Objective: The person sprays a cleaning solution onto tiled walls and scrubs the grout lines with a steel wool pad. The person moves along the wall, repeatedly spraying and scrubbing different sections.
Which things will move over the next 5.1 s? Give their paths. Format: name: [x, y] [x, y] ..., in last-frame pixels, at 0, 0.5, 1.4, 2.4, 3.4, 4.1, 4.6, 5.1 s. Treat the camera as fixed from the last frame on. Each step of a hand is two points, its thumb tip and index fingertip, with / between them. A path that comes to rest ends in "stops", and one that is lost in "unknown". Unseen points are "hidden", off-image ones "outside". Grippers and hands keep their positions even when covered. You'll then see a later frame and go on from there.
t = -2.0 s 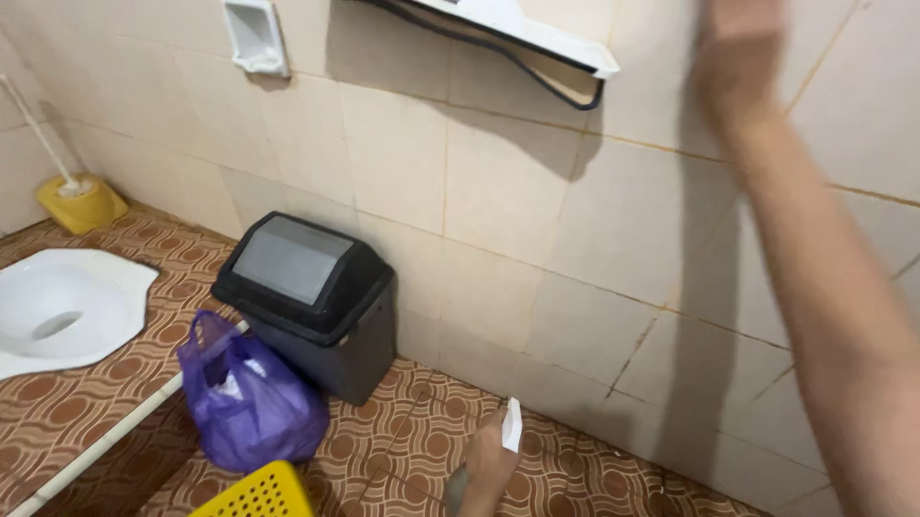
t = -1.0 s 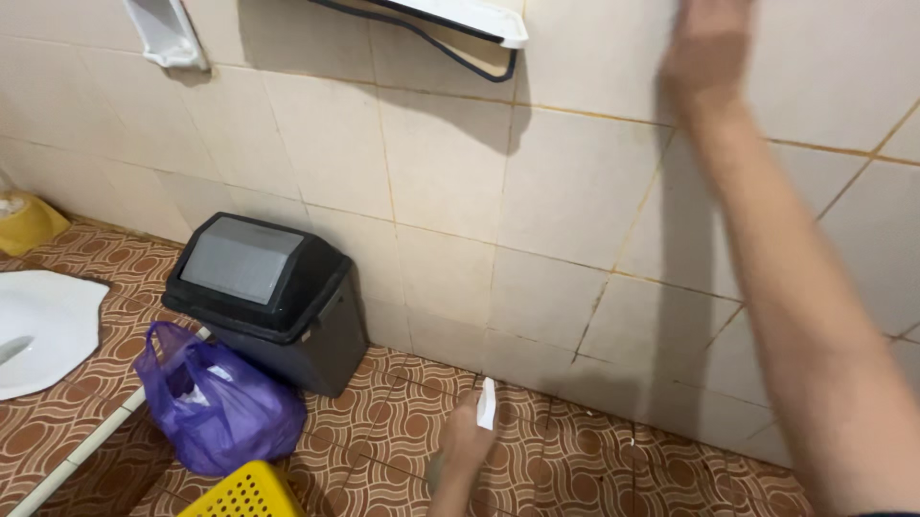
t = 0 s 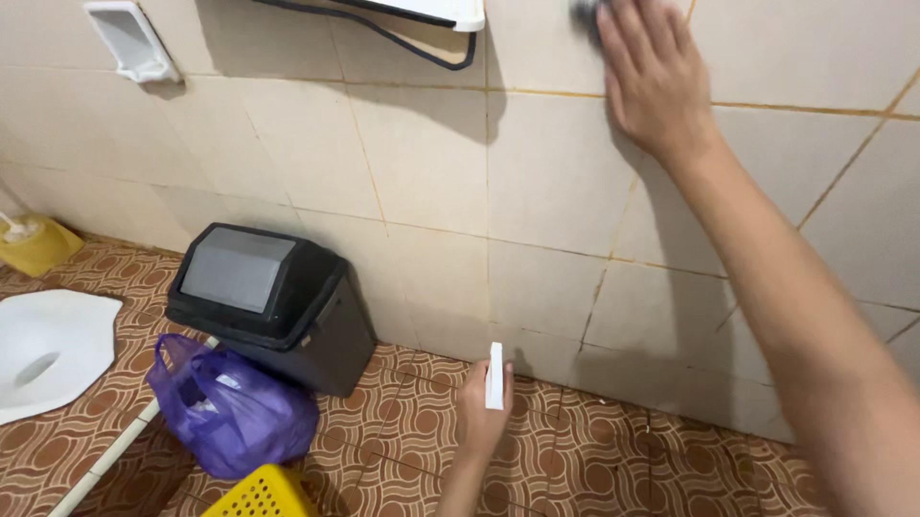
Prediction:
green spray bottle with white nozzle: [493, 402] [499, 362] [527, 240] [586, 220] [531, 229] [534, 232] [495, 356] [502, 347]
steel wool pad: [591, 17] [562, 69] [731, 414] [784, 428] [721, 259] [674, 95] [563, 255] [559, 235]
left hand: [507, 366]/[505, 365] [515, 323]/[513, 333] [568, 196]/[550, 205] [643, 172]/[614, 182] [577, 166]/[558, 187] [583, 188]/[564, 198] [515, 307]/[507, 312] [521, 304]/[514, 310]
right hand: [621, 73]/[617, 24] [604, 98]/[576, 57] [737, 409]/[724, 398] [773, 435]/[779, 426] [735, 275]/[725, 252] [700, 134]/[685, 108] [584, 274]/[550, 249] [591, 249]/[554, 228]

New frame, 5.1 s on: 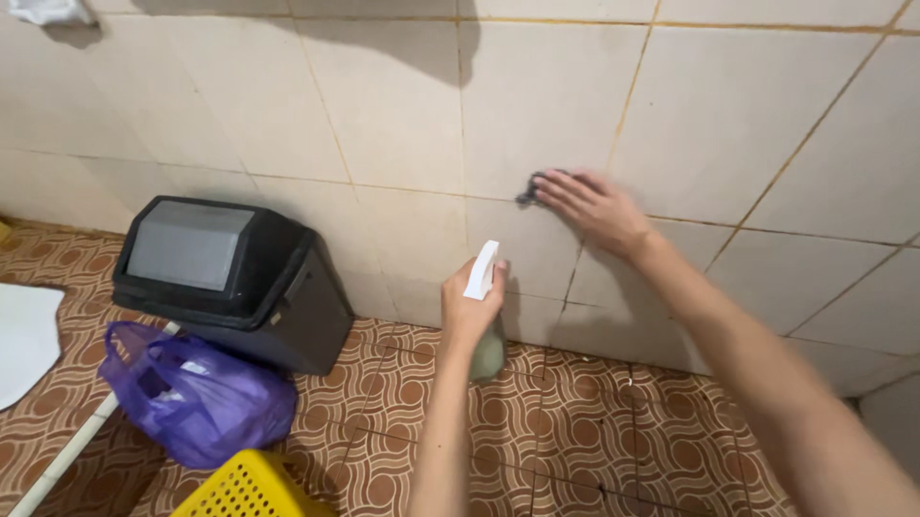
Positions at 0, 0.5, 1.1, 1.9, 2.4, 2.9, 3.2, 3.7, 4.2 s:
green spray bottle with white nozzle: [483, 309] [509, 316] [511, 314] [505, 317] [503, 313] [507, 314] [508, 315] [523, 315] [544, 315]
steel wool pad: [538, 187] [570, 138] [510, 61] [462, 105] [475, 166] [505, 49] [495, 187] [554, 216] [590, 140]
left hand: [500, 262]/[494, 269] [529, 269]/[524, 273] [526, 268]/[523, 272] [517, 270]/[514, 274] [513, 267]/[511, 274] [518, 266]/[514, 272] [519, 269]/[517, 271] [539, 270]/[535, 274] [561, 273]/[555, 275]
right hand: [572, 200]/[532, 179] [612, 153]/[575, 137] [550, 97]/[531, 69] [498, 149]/[471, 112] [513, 195]/[482, 159] [502, 84]/[491, 53] [531, 198]/[494, 174] [576, 230]/[547, 203] [614, 175]/[594, 136]

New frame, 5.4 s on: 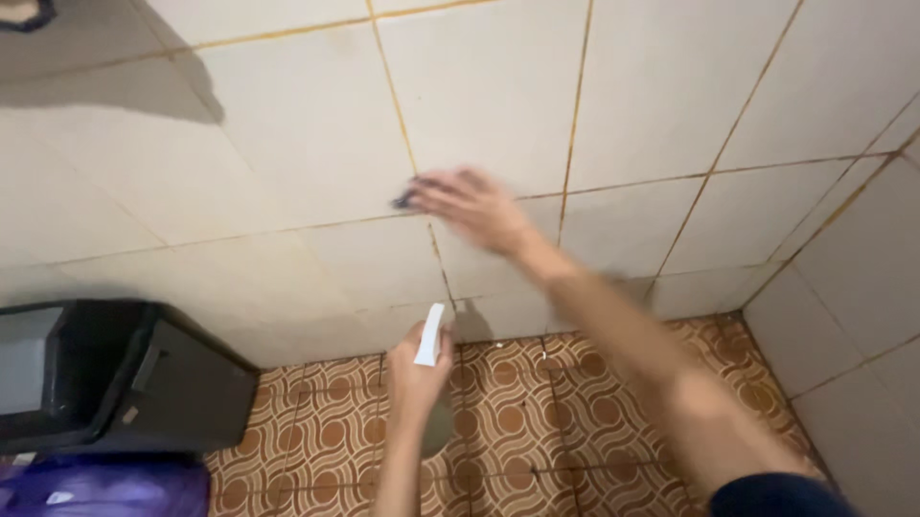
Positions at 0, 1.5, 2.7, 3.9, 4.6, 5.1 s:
green spray bottle with white nozzle: [431, 376] [429, 377] [617, 263] [490, 307] [404, 326] [375, 339]
steel wool pad: [413, 195] [472, 213] [813, 238] [753, 258] [719, 265] [702, 267]
left hand: [445, 329]/[441, 329] [439, 326]/[435, 335] [650, 249]/[641, 240] [499, 269]/[492, 276] [400, 283]/[403, 293] [365, 294]/[372, 301]
right hand: [457, 212]/[420, 193] [492, 225]/[467, 209] [812, 256]/[827, 229] [755, 272]/[762, 248] [724, 277]/[727, 255] [706, 279]/[707, 256]

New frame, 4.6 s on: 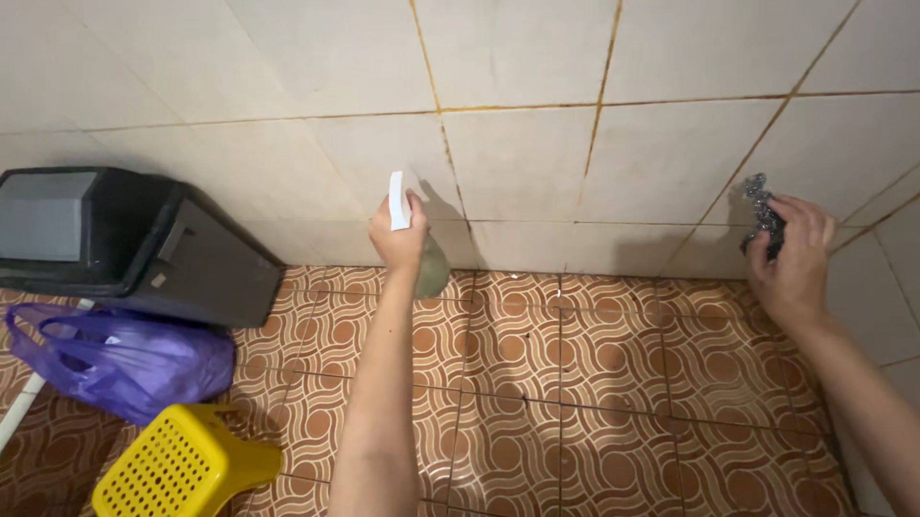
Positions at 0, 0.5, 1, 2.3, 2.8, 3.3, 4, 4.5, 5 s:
green spray bottle with white nozzle: [413, 237] [383, 245] [378, 250] [372, 279] [383, 290] [363, 286] [333, 279] stops
steel wool pad: [763, 217] [742, 217] [734, 215] [489, 187] [445, 186] [435, 190] [405, 171] [424, 205] [389, 196]
left hand: [413, 192]/[416, 204] [378, 198]/[384, 208] [370, 207]/[381, 219] [388, 238]/[387, 245] [395, 249]/[397, 249] [372, 242]/[379, 251] [336, 237]/[343, 240] stops
right hand: [765, 232]/[775, 206] [744, 231]/[751, 205] [739, 230]/[746, 205] [533, 189]/[486, 183] [480, 188]/[439, 181] [469, 189]/[429, 180] [436, 172]/[408, 162] [456, 204]/[416, 201] [415, 192]/[381, 179]

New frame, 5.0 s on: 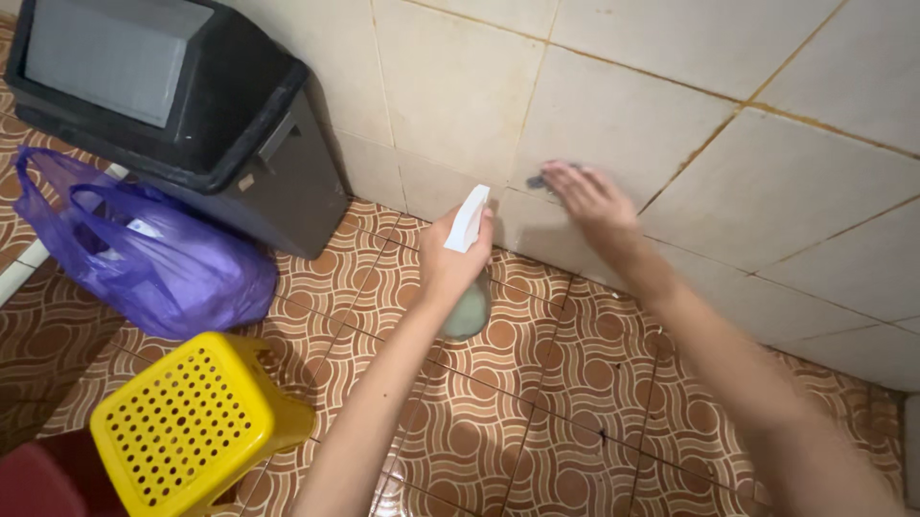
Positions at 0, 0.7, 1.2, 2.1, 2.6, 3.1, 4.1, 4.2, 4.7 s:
green spray bottle with white nozzle: [464, 263] [462, 267] [466, 260] [468, 260] [484, 268] [494, 261] [602, 259] [617, 259] [682, 250]
steel wool pad: [546, 177] [530, 98] [528, 88] [547, 98] [585, 164] [590, 154] [670, 191] [736, 179] outside
left hand: [487, 215]/[486, 210] [483, 216]/[482, 211] [490, 216]/[487, 210] [489, 216]/[485, 215] [506, 220]/[501, 220] [519, 221]/[515, 217] [642, 219]/[637, 209] [661, 227]/[655, 221] [726, 211]/[716, 213]
right hand: [579, 183]/[549, 154] [564, 136]/[543, 91] [561, 136]/[545, 97] [567, 123]/[564, 85] [612, 169]/[599, 141] [604, 170]/[591, 146] [694, 217]/[661, 194] [764, 217]/[738, 188] outside

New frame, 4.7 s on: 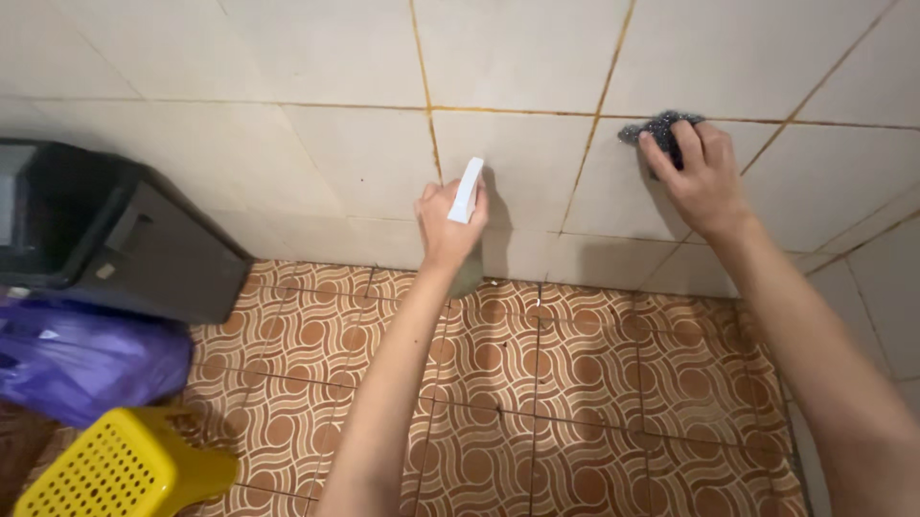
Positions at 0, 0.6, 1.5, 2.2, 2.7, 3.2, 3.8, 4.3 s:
green spray bottle with white nozzle: [463, 228] [541, 226] [529, 303] [531, 300] [529, 294] [534, 296] [568, 291] [593, 275]
steel wool pad: [661, 135] [809, 97] [676, 124] [548, 234] [545, 238] [548, 220] [598, 225] [606, 231]
left hand: [482, 186]/[479, 189] [567, 190]/[559, 197] [548, 271]/[544, 268] [551, 267]/[549, 263] [548, 261]/[545, 260] [552, 258]/[548, 253] [590, 253]/[587, 251] [616, 238]/[611, 233]
right hand: [665, 160]/[648, 138] [807, 130]/[817, 92] [670, 156]/[670, 140] [568, 237]/[539, 232] [557, 249]/[534, 243] [573, 226]/[555, 212] [605, 239]/[594, 233] [617, 239]/[607, 233]

